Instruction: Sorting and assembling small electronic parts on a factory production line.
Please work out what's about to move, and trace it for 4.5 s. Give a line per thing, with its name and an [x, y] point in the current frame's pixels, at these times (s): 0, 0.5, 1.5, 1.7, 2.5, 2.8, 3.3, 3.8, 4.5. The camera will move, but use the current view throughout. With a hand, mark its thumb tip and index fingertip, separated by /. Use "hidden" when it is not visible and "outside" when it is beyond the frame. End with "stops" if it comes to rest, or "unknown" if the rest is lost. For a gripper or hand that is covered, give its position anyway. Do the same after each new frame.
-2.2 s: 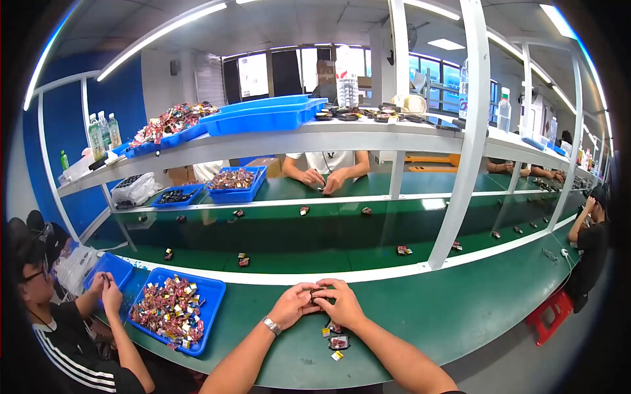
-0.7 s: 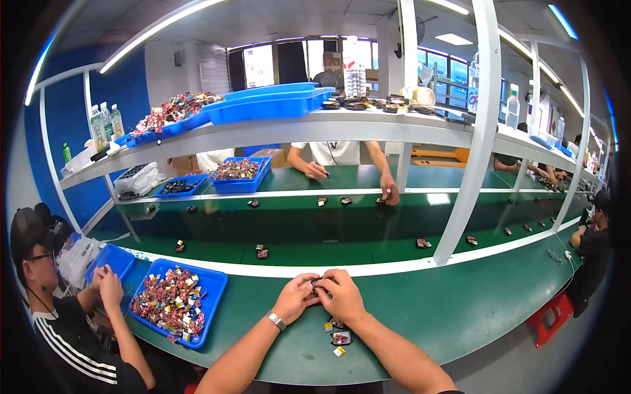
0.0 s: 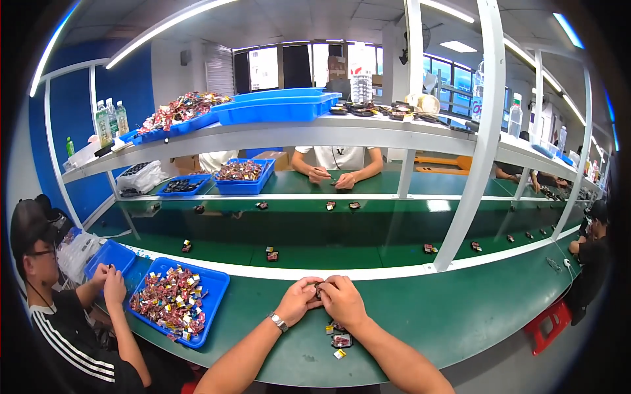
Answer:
small black casing with circuit board and battery: [318, 291] [318, 291] [348, 251] [351, 252] [370, 256] stops
small black casing with circuit board and battery: [272, 255] [272, 255] [272, 255] [272, 255] [297, 302] [317, 292] stops
left hand: [316, 290]/[321, 281] [316, 290]/[321, 282] [293, 273]/[298, 270] [273, 268]/[278, 266] [309, 285]/[320, 292] [311, 288]/[319, 278] [316, 293]/[322, 283] [317, 298]/[322, 284] unknown
right hand: [324, 292]/[323, 287] [321, 292]/[320, 287] [349, 255]/[351, 245] [346, 254]/[353, 242] [323, 304]/[316, 274] [324, 296]/[320, 286] [325, 300]/[325, 295] [324, 299]/[322, 295] [322, 298]/[320, 294]

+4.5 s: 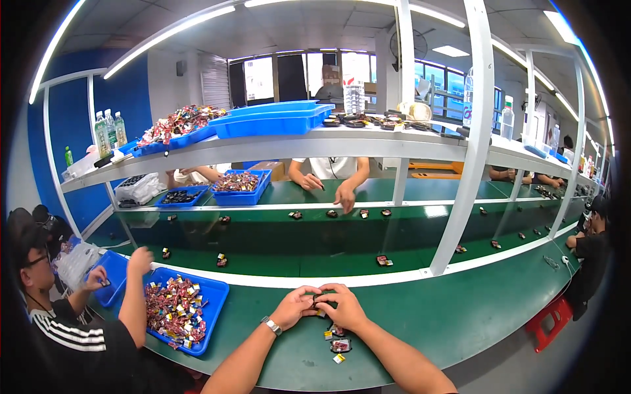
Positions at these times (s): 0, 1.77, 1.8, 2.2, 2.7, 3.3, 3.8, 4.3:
small black casing with circuit board and battery: [317, 300] [312, 297] [312, 297] [309, 297] [312, 298] [339, 264] [358, 261] [358, 261]
small black casing with circuit board and battery: [337, 329] [337, 329] [337, 329] [337, 329] [337, 329] [337, 329] [337, 329] [324, 311]
right hand: [320, 305]/[318, 301] [318, 300]/[318, 295] [319, 300]/[318, 295] [320, 300]/[319, 296] [319, 299]/[319, 294] [343, 268]/[346, 260] [346, 298]/[348, 297] [331, 306]/[328, 303]

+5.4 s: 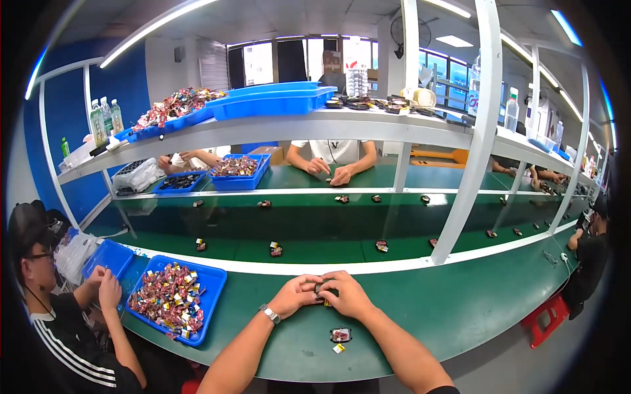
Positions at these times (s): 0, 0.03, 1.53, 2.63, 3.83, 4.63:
small black casing with circuit board and battery: [321, 290] [321, 289] [315, 286] [318, 286] [331, 274] [392, 247]
small black casing with circuit board and battery: [276, 251] [276, 251] [276, 251] [276, 251] [276, 251] [321, 259]
left hand: [314, 292]/[320, 281] [315, 293]/[320, 281] [308, 287]/[310, 278] [310, 285]/[315, 276] [309, 281]/[310, 271] [309, 276]/[313, 273]
right hand: [323, 294]/[322, 292] [323, 294]/[322, 292] [314, 293]/[312, 287] [319, 287]/[318, 283] [326, 278]/[328, 269] [330, 260]/[340, 247]

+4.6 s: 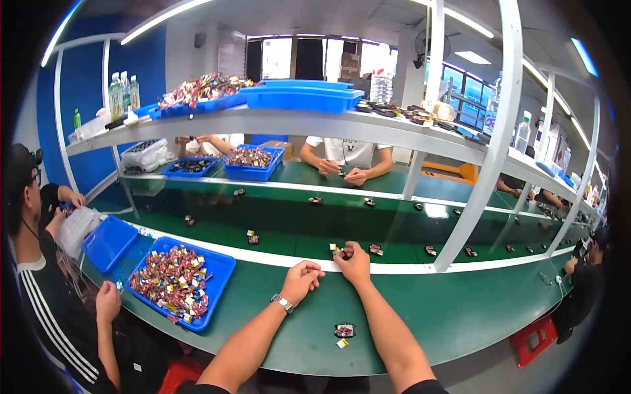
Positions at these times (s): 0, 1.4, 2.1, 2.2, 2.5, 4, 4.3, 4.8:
small black casing with circuit board and battery: [343, 253] [336, 283] [334, 288] [334, 287] [334, 287] [331, 281] stops
left hand: [316, 272]/[319, 269] [321, 283]/[326, 275] [324, 291]/[331, 280] [325, 292]/[332, 281] [324, 289]/[330, 280] [317, 282]/[320, 274] stops
right hand: [336, 259]/[347, 247] [333, 287]/[332, 281] [331, 294]/[330, 289] [331, 293]/[330, 288] [329, 295]/[328, 290] [326, 290]/[324, 282] stops

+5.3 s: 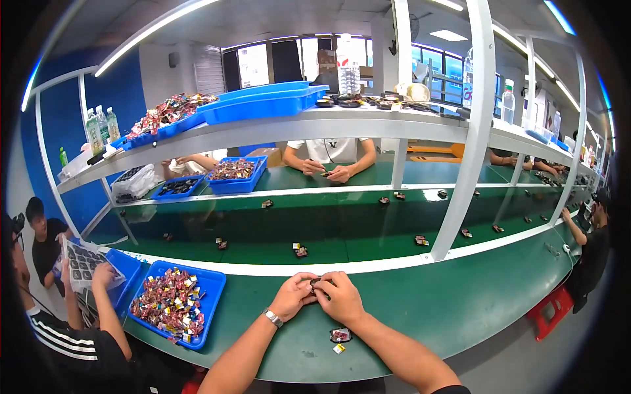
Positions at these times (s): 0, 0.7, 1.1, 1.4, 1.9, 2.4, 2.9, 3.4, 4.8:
small black casing with circuit board and battery: [315, 286] [318, 286] [317, 285] [340, 254] [371, 244] stops
small black casing with circuit board and battery: [300, 252] [300, 252] [300, 252] [300, 252] [302, 254] [292, 295] [310, 290] stops
left hand: [311, 285]/[316, 277] [314, 285]/[318, 278] [313, 283]/[316, 275] [313, 280]/[315, 267] [311, 277]/[313, 273] [312, 281]/[324, 287] [314, 286]/[322, 277] stops
right hand: [320, 291]/[318, 286] [321, 289]/[319, 284] [315, 292]/[315, 282] [339, 256]/[339, 250] [323, 256]/[337, 243] [327, 298]/[321, 274] [321, 288]/[322, 279] [324, 286]/[322, 280] [326, 292]/[324, 290]

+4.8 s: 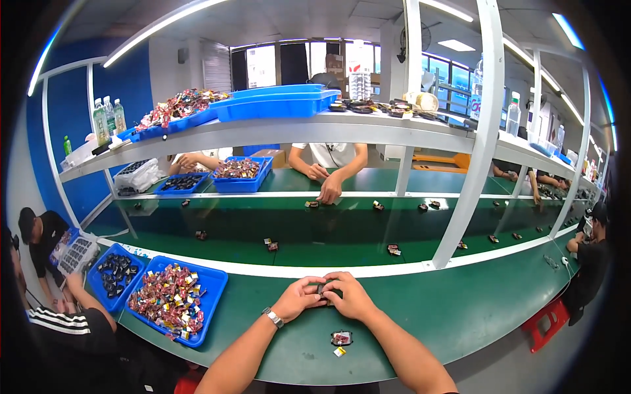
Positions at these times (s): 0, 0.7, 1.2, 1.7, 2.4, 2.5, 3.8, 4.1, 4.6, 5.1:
small black casing with circuit board and battery: [321, 290] [320, 290] [318, 290] [316, 286] [316, 286] [316, 286] [319, 288] [348, 253] [365, 250] [365, 250]
small black casing with circuit board and battery: [272, 246] [272, 246] [272, 246] [272, 246] [272, 246] [272, 246] [272, 246] [272, 246] [318, 245] [308, 294]
left hand: [319, 296]/[324, 281] [315, 290]/[320, 280] [312, 290]/[317, 280] [308, 287]/[311, 278] [311, 286]/[314, 277] [311, 286]/[314, 277] [313, 288]/[317, 277] [305, 277]/[307, 269] [308, 278]/[312, 272] [314, 286]/[328, 287]
right hand: [327, 295]/[325, 293] [323, 294]/[321, 290] [319, 294]/[317, 289] [317, 293]/[314, 286] [319, 292]/[317, 284] [320, 291]/[318, 284] [316, 296]/[318, 281] [345, 257]/[348, 248] [325, 250]/[339, 235] [326, 304]/[318, 277]

